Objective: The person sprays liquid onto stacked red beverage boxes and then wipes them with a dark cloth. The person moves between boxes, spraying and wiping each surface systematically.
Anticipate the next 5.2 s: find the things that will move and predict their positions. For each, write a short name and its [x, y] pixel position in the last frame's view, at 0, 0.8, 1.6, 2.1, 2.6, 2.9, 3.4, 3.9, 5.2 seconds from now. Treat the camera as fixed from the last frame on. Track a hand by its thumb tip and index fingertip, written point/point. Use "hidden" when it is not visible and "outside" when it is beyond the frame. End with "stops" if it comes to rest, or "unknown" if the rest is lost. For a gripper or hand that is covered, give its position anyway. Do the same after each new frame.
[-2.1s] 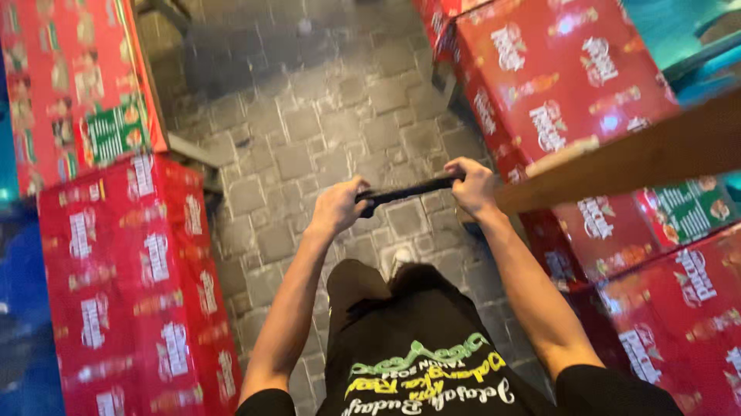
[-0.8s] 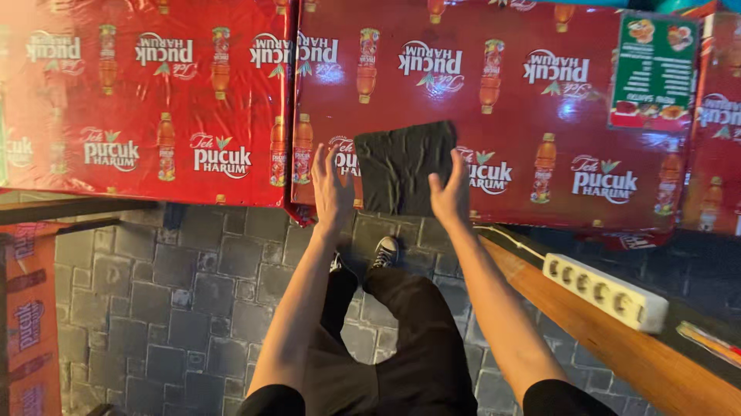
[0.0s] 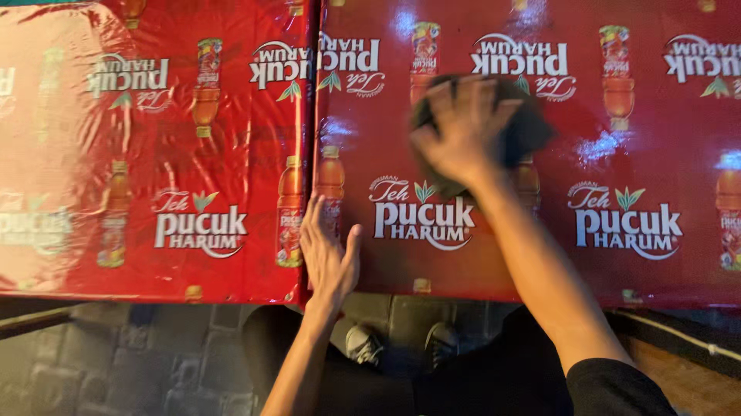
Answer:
dark cloth: [479, 129] [425, 145] [385, 226] [680, 234] [524, 244] [722, 198] [526, 208] [396, 168] [572, 206]
left hand: [362, 226]/[321, 196] [374, 235]/[330, 199] [379, 243]/[333, 203] [386, 248]/[348, 207] [441, 155]/[421, 116] [448, 166]/[431, 125] [423, 152]/[404, 118] [395, 133]/[357, 105] [419, 154]/[403, 128]
right hand: [420, 142]/[440, 94] [380, 175]/[393, 123] [369, 238]/[360, 194] [652, 188]/[717, 175] [505, 247]/[526, 209] [656, 149]/[730, 141] [506, 213]/[523, 173] [386, 202]/[374, 159] [550, 206]/[580, 165]

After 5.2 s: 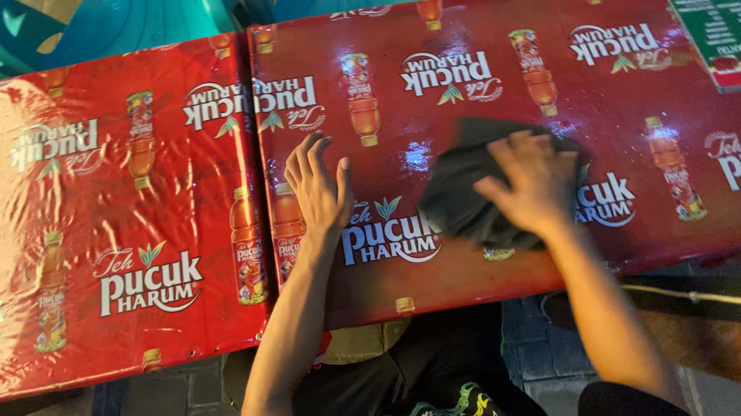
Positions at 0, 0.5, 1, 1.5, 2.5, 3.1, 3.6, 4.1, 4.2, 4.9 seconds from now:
dark cloth: [500, 183] [403, 253] [595, 201] [374, 180] [325, 202] [325, 211] [336, 124] [342, 159] [336, 134] [551, 160]
left hand: [347, 159]/[327, 138] [409, 221]/[394, 159] [399, 202]/[392, 166] [335, 249]/[284, 215] [352, 278]/[288, 227] [340, 270]/[271, 226] [345, 266]/[277, 216] [343, 258]/[275, 208] [341, 252]/[274, 203] [353, 275]/[296, 225]
right hand: [481, 187]/[497, 144] [387, 287]/[386, 235] [524, 184]/[573, 158] [343, 188]/[321, 148] [305, 254]/[274, 214] [304, 271]/[275, 226] [295, 130]/[294, 88] [309, 158]/[298, 114] [298, 131]/[298, 86] [540, 139]/[572, 109]

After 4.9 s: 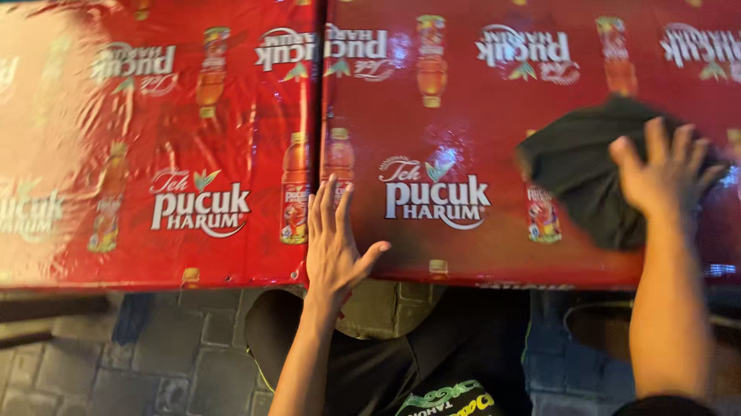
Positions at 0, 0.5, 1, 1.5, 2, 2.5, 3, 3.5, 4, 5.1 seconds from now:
dark cloth: [614, 168] [412, 228] [626, 150] [436, 164] [425, 89] [465, 32] [404, 47] [395, 38] [663, 176] [618, 213]
left hand: [393, 243]/[346, 184] [395, 251]/[350, 192] [383, 180]/[343, 148] [362, 69]/[329, 51] [369, 76]/[328, 56] [369, 76]/[335, 53] [370, 80]/[333, 56] [389, 93]/[341, 57] [427, 134]/[400, 86] [706, 128]/[701, 84]
right hand: [608, 143]/[649, 117] [383, 262]/[367, 213] [591, 107]/[635, 77] [429, 179]/[413, 136] [404, 133]/[395, 87] [412, 69]/[424, 30] [366, 68]/[365, 29] [361, 72]/[357, 26] [645, 160]/[701, 143] [594, 196]/[606, 163]

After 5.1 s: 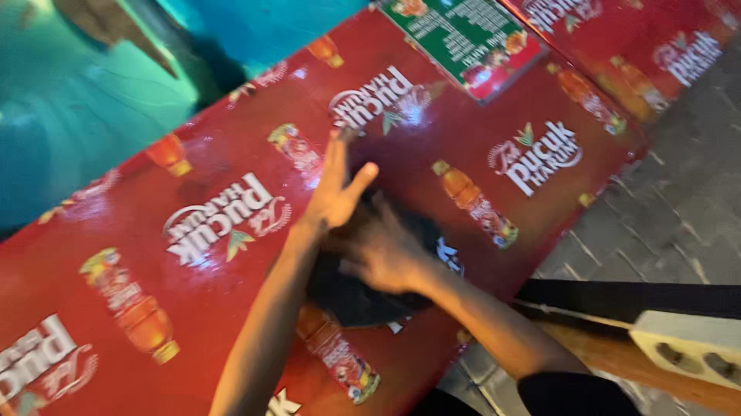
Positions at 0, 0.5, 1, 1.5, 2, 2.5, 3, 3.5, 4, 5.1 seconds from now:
dark cloth: [376, 263] [393, 184] [393, 166] [389, 138] [372, 118] [355, 136] [337, 156] [303, 167] [268, 267] [311, 191]
left hand: [375, 171]/[353, 129] [380, 194]/[347, 135] [369, 195]/[339, 138] [350, 180]/[330, 135] [277, 149]/[270, 119] [272, 156]/[262, 123] [282, 166]/[260, 131] [268, 188]/[249, 157] [177, 401]/[141, 374] outside
right hand: [352, 263]/[340, 229] [355, 201]/[343, 162] [362, 185]/[351, 142] [359, 145]/[361, 117] [334, 121]/[348, 86] unknown

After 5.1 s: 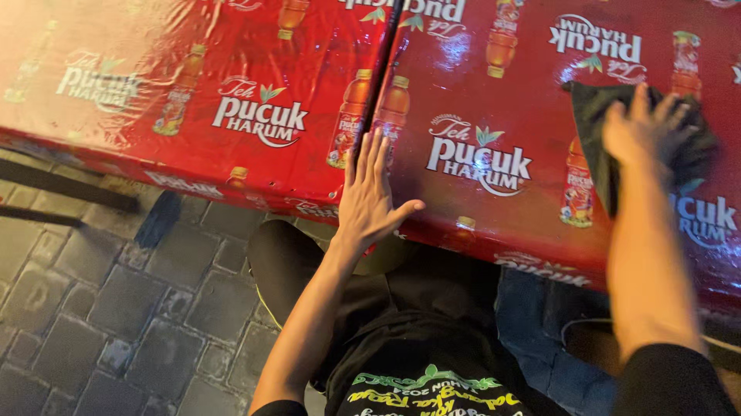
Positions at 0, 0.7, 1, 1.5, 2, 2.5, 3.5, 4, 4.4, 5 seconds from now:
dark cloth: [639, 139] [699, 271] [568, 223] [603, 244] [502, 135] [529, 137] [474, 94] [453, 184] [435, 125] [430, 134]
left hand: [426, 206]/[380, 137] [424, 233]/[388, 156] [426, 228]/[389, 153] [420, 218]/[387, 155] [429, 211]/[393, 151] [431, 205]/[396, 152] [432, 214]/[402, 151] [429, 227]/[397, 162] [430, 227]/[392, 157] [426, 216]/[381, 149]
right hand: [596, 103]/[629, 78] [668, 232]/[714, 216] [522, 185]/[563, 163] [580, 216]/[617, 191] [451, 134]/[457, 98] [493, 135]/[482, 92] [436, 99]/[431, 52] [421, 209]/[393, 169] [386, 141]/[389, 90] [398, 143]/[377, 101]

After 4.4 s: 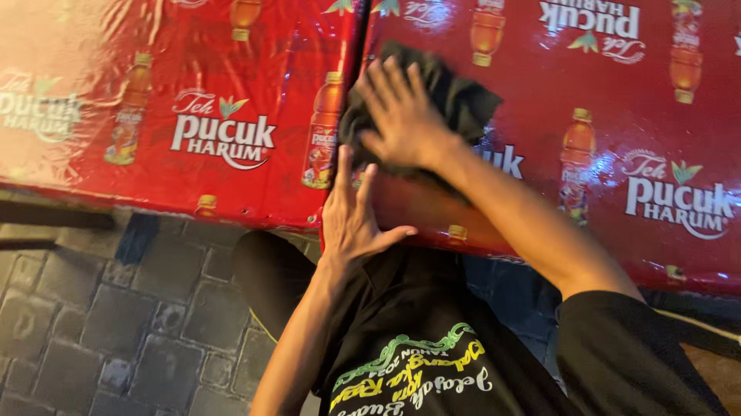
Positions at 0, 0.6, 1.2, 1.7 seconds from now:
dark cloth: [415, 116] [409, 126] [418, 174] [525, 181]
left hand: [416, 230]/[369, 162] [411, 221]/[356, 156] [404, 208]/[347, 147] [399, 218]/[357, 160]
right hand: [362, 138]/[361, 81] [376, 139]/[348, 94] [387, 221]/[361, 173] [500, 182]/[519, 137]

